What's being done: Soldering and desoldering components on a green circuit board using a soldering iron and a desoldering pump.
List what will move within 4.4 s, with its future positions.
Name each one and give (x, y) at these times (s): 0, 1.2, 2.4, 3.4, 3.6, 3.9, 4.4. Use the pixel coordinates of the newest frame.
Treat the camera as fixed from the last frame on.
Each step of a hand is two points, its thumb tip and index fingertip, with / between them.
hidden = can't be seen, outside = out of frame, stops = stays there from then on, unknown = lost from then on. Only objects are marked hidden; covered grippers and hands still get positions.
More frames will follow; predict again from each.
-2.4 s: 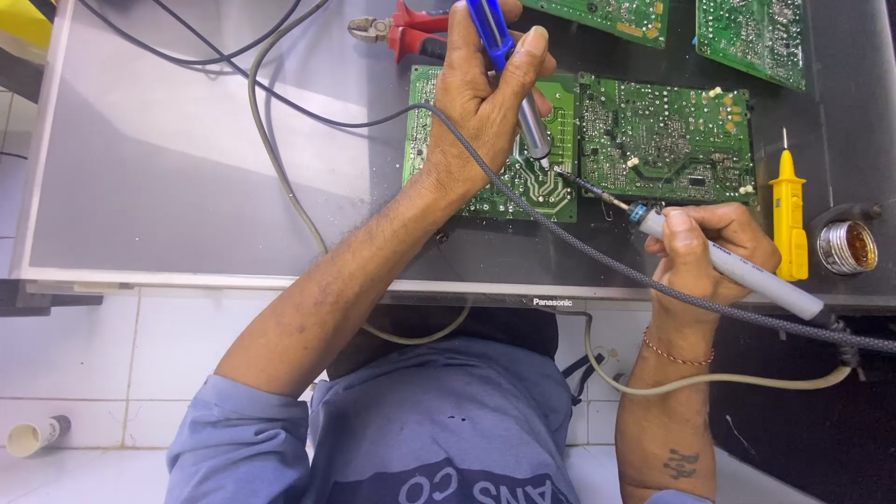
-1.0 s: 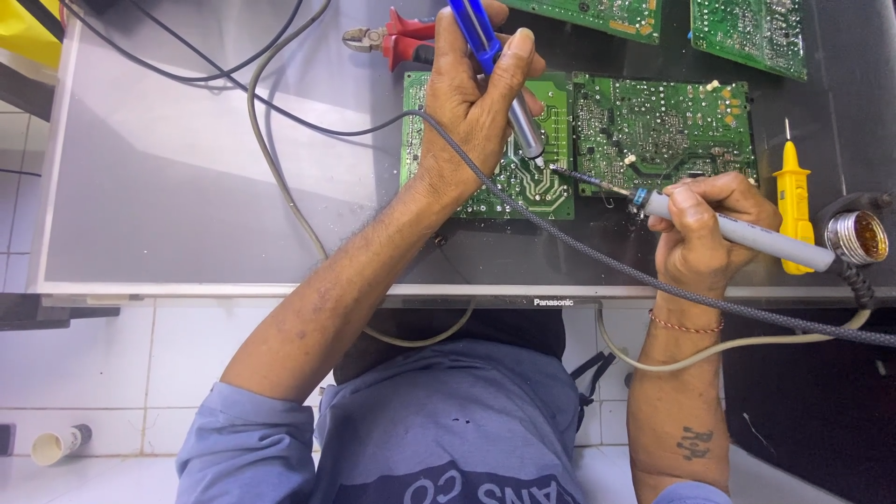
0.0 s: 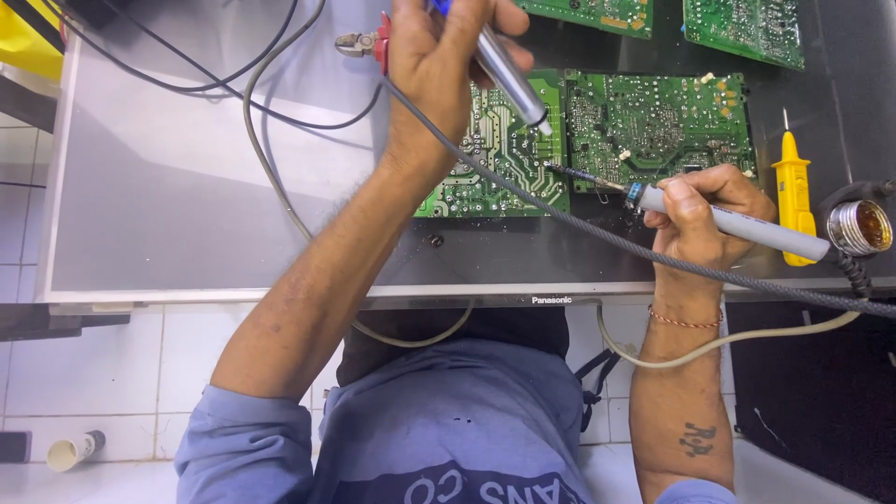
blue and silver desoldering pump: (469, 31) (479, 44) (506, 60) (491, 45) (496, 54) (500, 56) (503, 60)
left hand: outside outside/(506, 7) (531, 28)/outside (511, 10)/outside (520, 21)/outside (525, 26)/outside (526, 33)/outside

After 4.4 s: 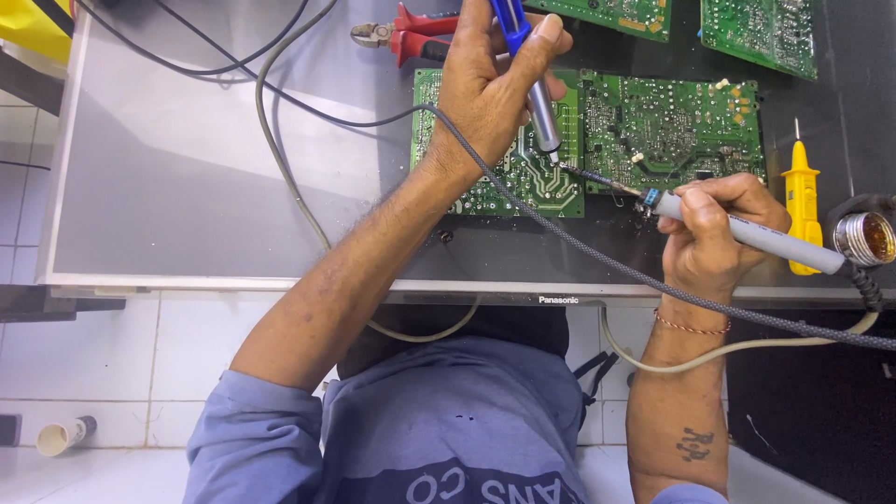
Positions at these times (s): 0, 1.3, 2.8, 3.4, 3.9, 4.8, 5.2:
blue and silver desoldering pump: (525, 56) (526, 60) (507, 49) (521, 63) (529, 55) (553, 52) (559, 52)
left hand: (550, 30)/outside (554, 35)/(544, 5) (523, 14)/(524, 10) (540, 33)/(537, 25) (554, 26)/(544, 11) (591, 45)/outside (603, 44)/(578, 9)
right hand: (691, 195)/(688, 196) (704, 198)/(705, 203) (698, 202)/(695, 202) (694, 201)/(694, 200) (694, 202)/(699, 200) (682, 197)/(686, 201) (689, 189)/(684, 199)

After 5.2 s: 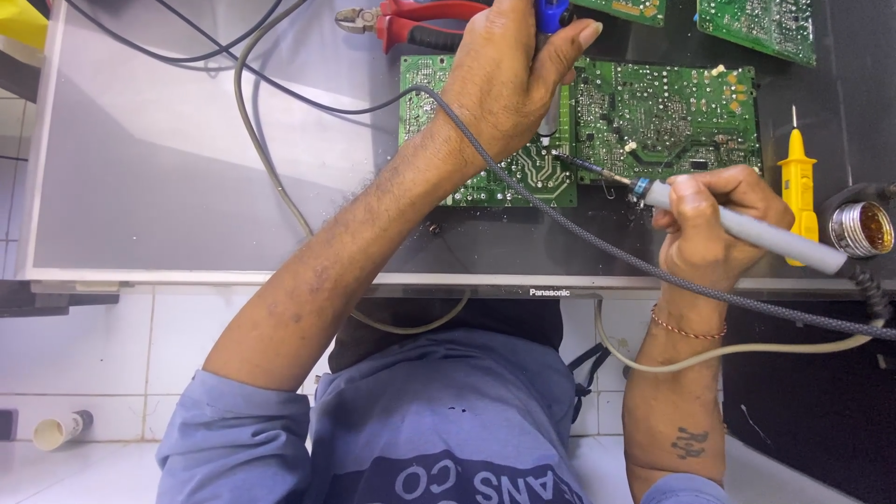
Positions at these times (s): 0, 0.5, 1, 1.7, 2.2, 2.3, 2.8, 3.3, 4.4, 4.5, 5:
gray soldering iron: (700, 210) (708, 197) (705, 197) (712, 201) (712, 200) (712, 201) (713, 200) (714, 200) (716, 188) (715, 188) (724, 154)
right hand: (683, 179)/(678, 189) (692, 164)/(690, 182) (690, 172)/(694, 189) (692, 171)/(693, 186) (692, 173)/(694, 186) (692, 172)/(697, 188) (696, 172)/(696, 187) (698, 173)/(698, 188) (700, 163)/(707, 181) (700, 162)/(705, 180) (714, 136)/(725, 151)

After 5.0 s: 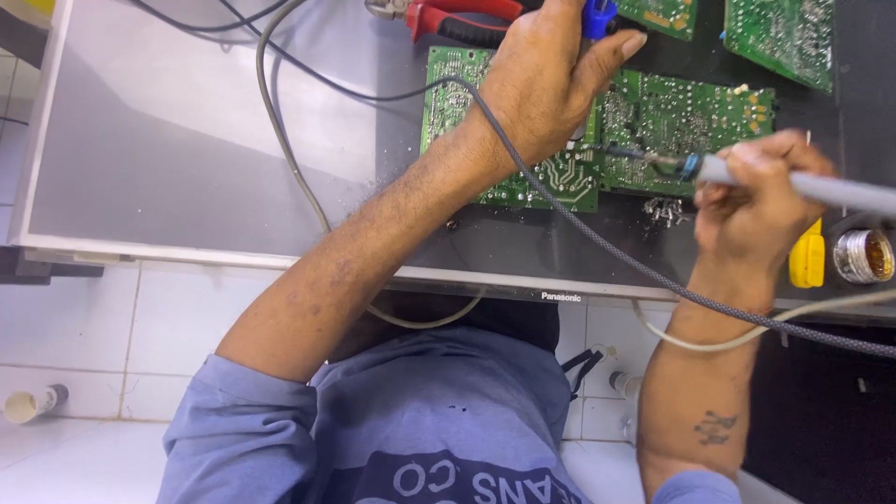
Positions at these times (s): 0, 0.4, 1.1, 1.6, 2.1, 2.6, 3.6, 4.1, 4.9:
gray soldering iron: (745, 174) (745, 136) (739, 136) (738, 135) (737, 136) (735, 134) (751, 177) (740, 182) (740, 185)
blue and silver desoldering pump: (591, 38) (584, 35) (595, 26) (588, 33) (587, 34) (586, 33) (587, 33) (583, 30) (576, 25)
left hand: (636, 36)/(610, 1) (629, 33)/(608, 6) (639, 19)/outside (630, 17)/(609, 16) (632, 19)/(612, 25) (628, 19)/outside (630, 21)/(612, 7) (626, 18)/outside (617, 6)/(582, 2)
right hand: (736, 155)/(747, 170) (742, 118)/(743, 123) (727, 119)/(726, 131) (719, 120)/(727, 131) (720, 118)/(732, 124) (720, 119)/(724, 129) (717, 150)/(715, 156) (718, 160)/(719, 165) (720, 165)/(716, 165)

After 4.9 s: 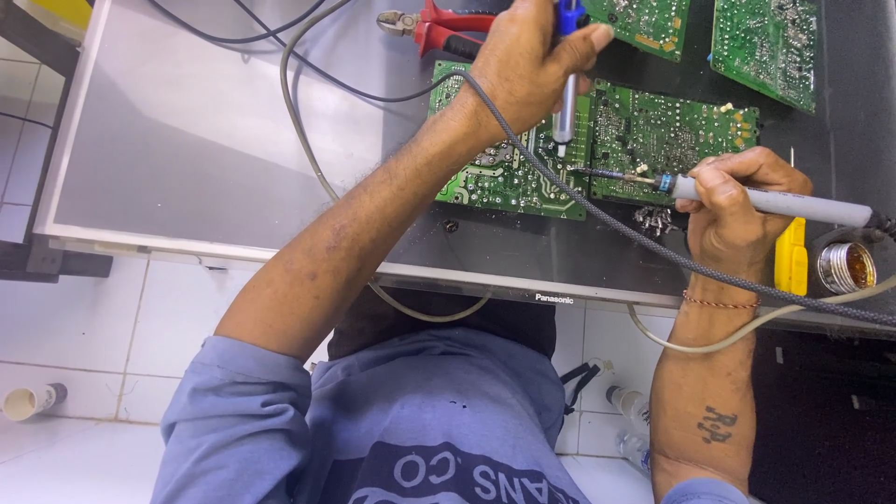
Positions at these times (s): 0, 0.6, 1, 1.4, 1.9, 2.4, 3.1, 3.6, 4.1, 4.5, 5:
gray soldering iron: (722, 195) (715, 187) (710, 186) (712, 188) (714, 188) (709, 188) (714, 192) (715, 191) (713, 191) (712, 180) (716, 175)
blue and silver desoldering pump: (568, 45) (525, 43) (533, 46) (536, 46) (535, 45) (540, 45) stops
left hand: (606, 28)/(575, 24) (556, 21)/(537, 7) (563, 28)/(546, 5) (567, 31)/outside (564, 31)/(547, 0) (572, 35)/outside (572, 37)/outside (574, 35)/outside (572, 36)/outside (574, 37)/outside (577, 35)/outside
right hand: (704, 176)/(701, 176) (698, 164)/(694, 170) (692, 165)/(690, 167) (694, 164)/(691, 170) (698, 164)/(696, 170) (693, 167)/(691, 174) (690, 166)/(691, 167) (694, 170)/(694, 170) (688, 168)/(691, 170) (696, 155)/(693, 171) (695, 152)/(696, 167)

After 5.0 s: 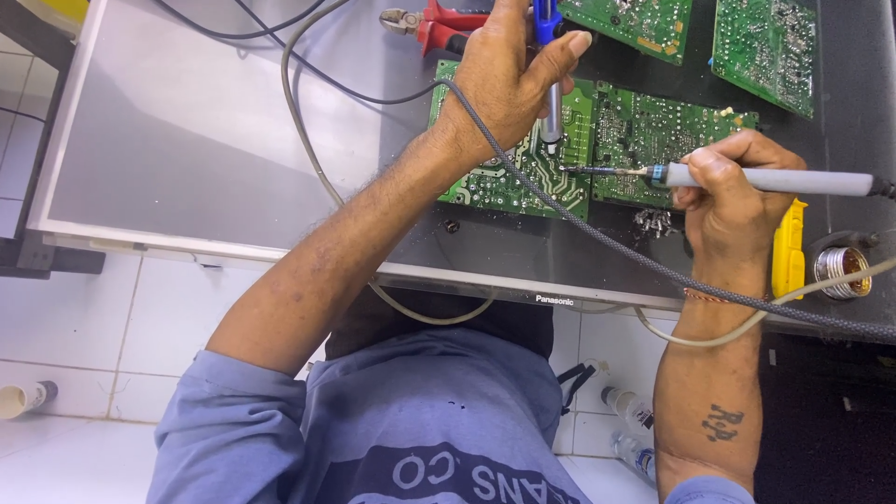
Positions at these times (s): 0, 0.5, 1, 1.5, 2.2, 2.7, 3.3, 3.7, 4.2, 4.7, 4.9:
gray soldering iron: (717, 178) (724, 194) (701, 232) (682, 255) (686, 251) (686, 252) (685, 251) (684, 252) (663, 269) (650, 276) (651, 274)
left hand: (582, 36)/outside (582, 37)/outside (581, 38)/(563, 9) (580, 39)/(566, 15) (578, 41)/(562, 2) (582, 43)/outside (582, 40)/outside (582, 41)/outside (583, 40)/(563, 2) (583, 44)/outside (585, 43)/outside
right hand: (696, 155)/(697, 170) (700, 169)/(700, 177) (682, 200)/(684, 206) (667, 222)/(674, 223) (675, 217)/(671, 225) (672, 216)/(673, 221) (671, 220)/(673, 225) (672, 217)/(671, 225) (647, 231)/(652, 235) (645, 235)/(640, 248) (644, 233)/(641, 243)

